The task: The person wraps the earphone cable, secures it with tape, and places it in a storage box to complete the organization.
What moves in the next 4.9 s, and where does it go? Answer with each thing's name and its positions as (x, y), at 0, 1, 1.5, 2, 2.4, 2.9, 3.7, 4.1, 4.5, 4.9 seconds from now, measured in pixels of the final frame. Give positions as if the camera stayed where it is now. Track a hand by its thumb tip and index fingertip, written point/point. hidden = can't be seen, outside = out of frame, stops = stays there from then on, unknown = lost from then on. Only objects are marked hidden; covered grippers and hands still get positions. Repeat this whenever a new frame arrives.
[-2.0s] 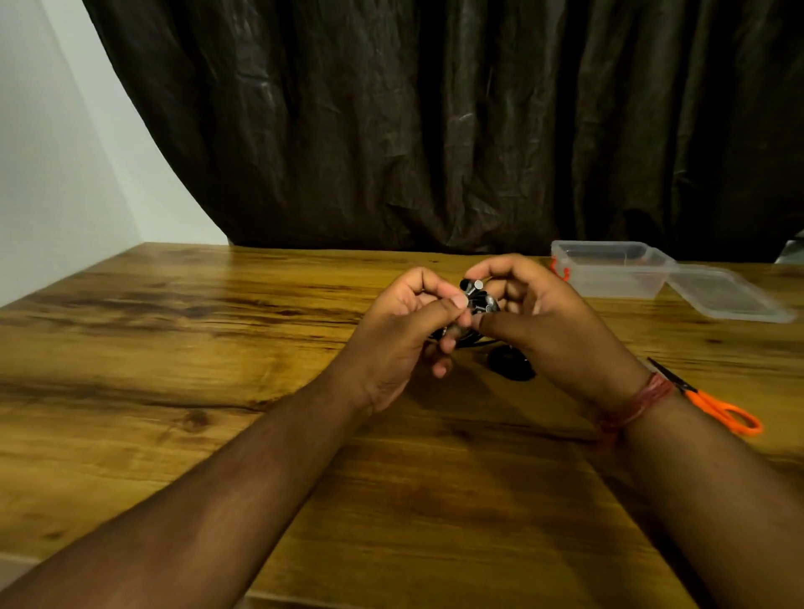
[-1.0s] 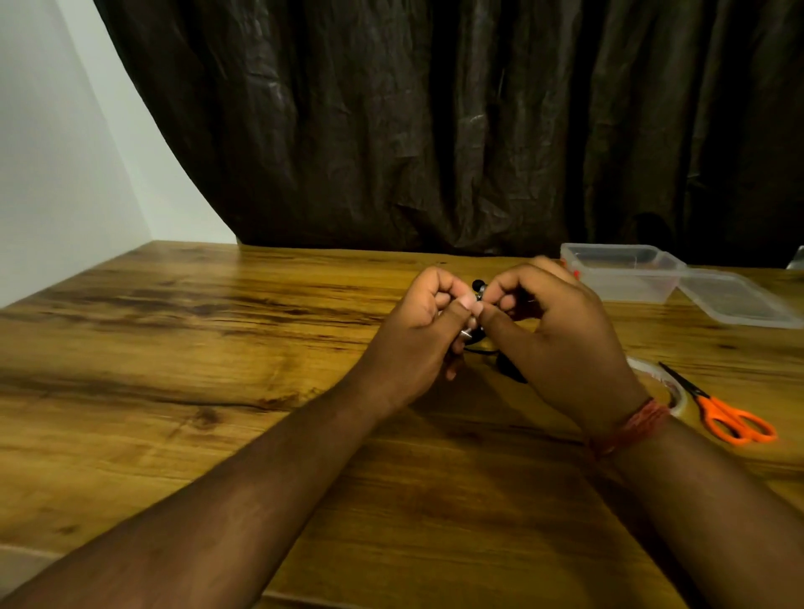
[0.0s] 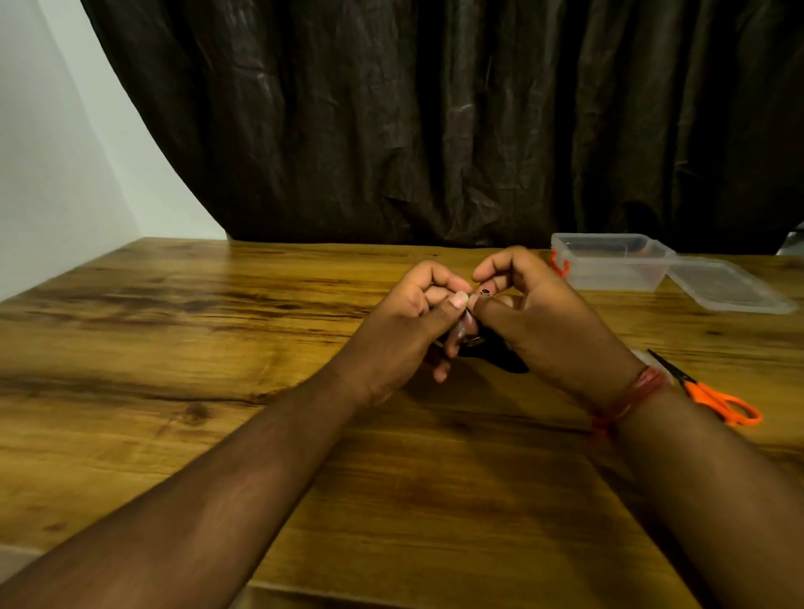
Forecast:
coiled black earphones with silver earbuds: (470, 326) (484, 313) (480, 314) (480, 310) (480, 304) (490, 344) (472, 339) (442, 333) (438, 320) (459, 342)
left hand: (462, 298)/(470, 292) (472, 297)/(465, 286) (463, 291)/(462, 278) (456, 285)/(472, 284) (460, 284)/(475, 283) (475, 308)/(487, 311) (466, 300)/(460, 298) (445, 304)/(449, 299) (429, 294)/(430, 288) (458, 304)/(454, 301)
right hand: (469, 302)/(472, 278) (459, 330)/(455, 300) (457, 326)/(444, 319) (457, 318)/(444, 312) (474, 313)/(449, 305) (486, 300)/(482, 290) (475, 297)/(471, 267) (454, 315)/(447, 284) (459, 308)/(440, 273) (465, 321)/(464, 306)

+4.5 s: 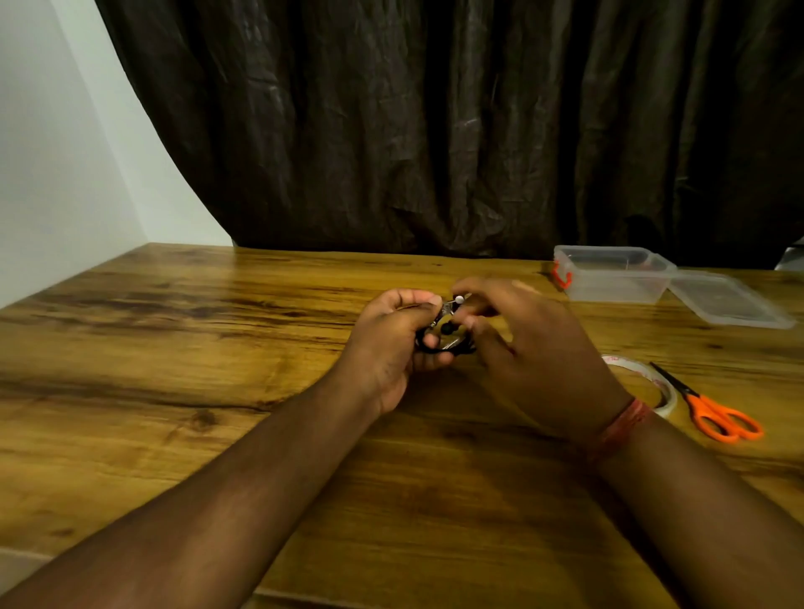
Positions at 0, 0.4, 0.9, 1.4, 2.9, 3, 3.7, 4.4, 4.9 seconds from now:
coiled black earphones with silver earbuds: (446, 330) (466, 353) (442, 353) (419, 356) (436, 361) (436, 361) (436, 361) (436, 361) (425, 354)
left hand: (437, 305)/(437, 299) (466, 315)/(461, 312) (439, 318)/(440, 317) (413, 334)/(424, 328) (462, 343)/(417, 252) (463, 347)/(415, 252) (404, 319)/(382, 263) (410, 316)/(389, 303) (428, 360)/(395, 352)
right hand: (468, 320)/(449, 285) (472, 332)/(471, 317) (457, 327)/(474, 341) (436, 356)/(440, 349) (510, 349)/(557, 259) (516, 354)/(561, 258) (462, 373)/(477, 290) (443, 337)/(457, 311) (447, 348)/(454, 342)

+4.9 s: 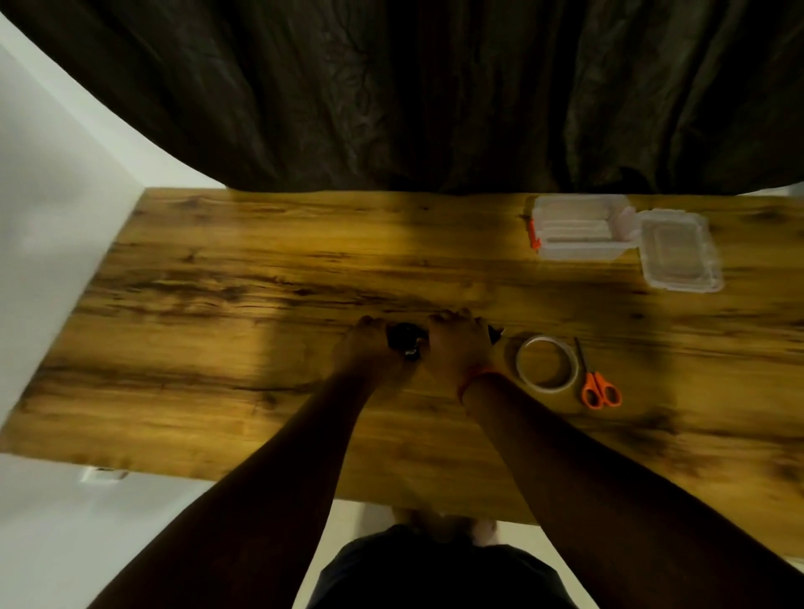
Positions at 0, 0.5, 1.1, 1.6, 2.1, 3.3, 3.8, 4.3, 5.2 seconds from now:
coiled black earphones with silver earbuds: (406, 339) (439, 294) (561, 213) (551, 225) (487, 242) (484, 251) stops
coiled black cable bundle: (492, 334) (492, 334) (492, 334) (492, 334) (492, 334) (481, 335) (528, 236) (521, 249) (521, 260)
clear plastic storage box: (583, 227) (583, 227) (583, 227) (583, 227) (524, 240) (515, 246) (515, 246) (520, 242) (513, 250)
left hand: (407, 348)/(385, 332) (425, 300)/(426, 293) (544, 215)/(553, 212) (535, 218)/(537, 208) (473, 243)/(474, 226) (472, 317)/(482, 306) (508, 226)/(508, 226) (492, 222)/(495, 212) (459, 261)/(456, 240)
right hand: (420, 342)/(428, 324) (457, 295)/(454, 286) (585, 225)/(577, 219) (552, 226)/(554, 231) (480, 252)/(482, 240) (488, 317)/(488, 319) (541, 230)/(547, 221) (548, 229)/(551, 216) (567, 258)/(571, 255)

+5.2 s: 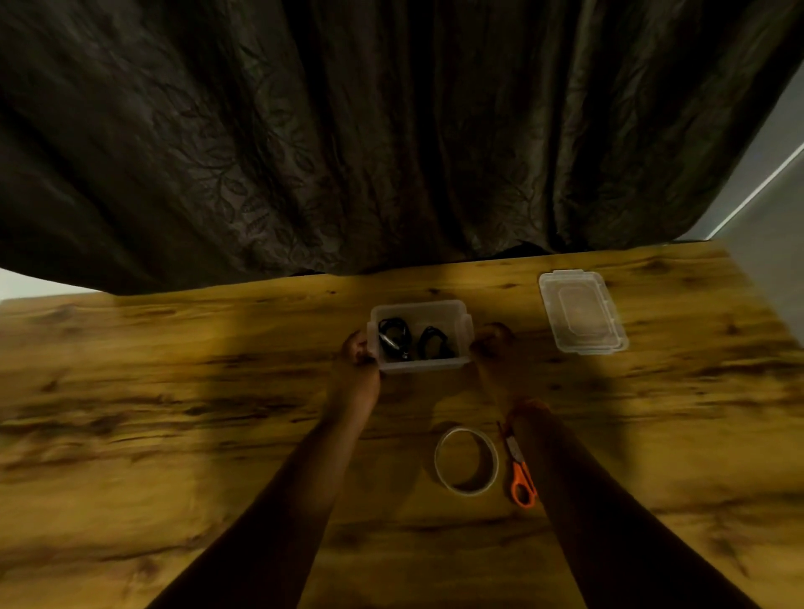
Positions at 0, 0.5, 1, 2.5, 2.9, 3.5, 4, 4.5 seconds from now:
clear plastic lid: (583, 311) (581, 309) (475, 285) (419, 332) stops
roll of clear tape: (466, 461) (466, 461) (466, 461) (466, 461) (466, 461) (505, 423) (516, 342) (514, 340)
orange-handled scissors: (519, 472) (519, 472) (519, 472) (519, 472) (519, 472) (562, 415) (570, 347) (570, 344)
left hand: (367, 355)/(363, 330) (351, 361)/(346, 343) (366, 313)/(356, 288) (378, 319)/(372, 325) (409, 409)/(407, 390) (502, 445)/(505, 419) (516, 358)/(503, 333) (524, 368)/(509, 333)
right hand: (477, 339)/(481, 332) (566, 345)/(573, 333) (526, 292)/(514, 278) (459, 334)/(467, 302) (516, 401)/(519, 367) (562, 452)/(558, 426) (570, 372)/(570, 351) (565, 372)/(576, 339)

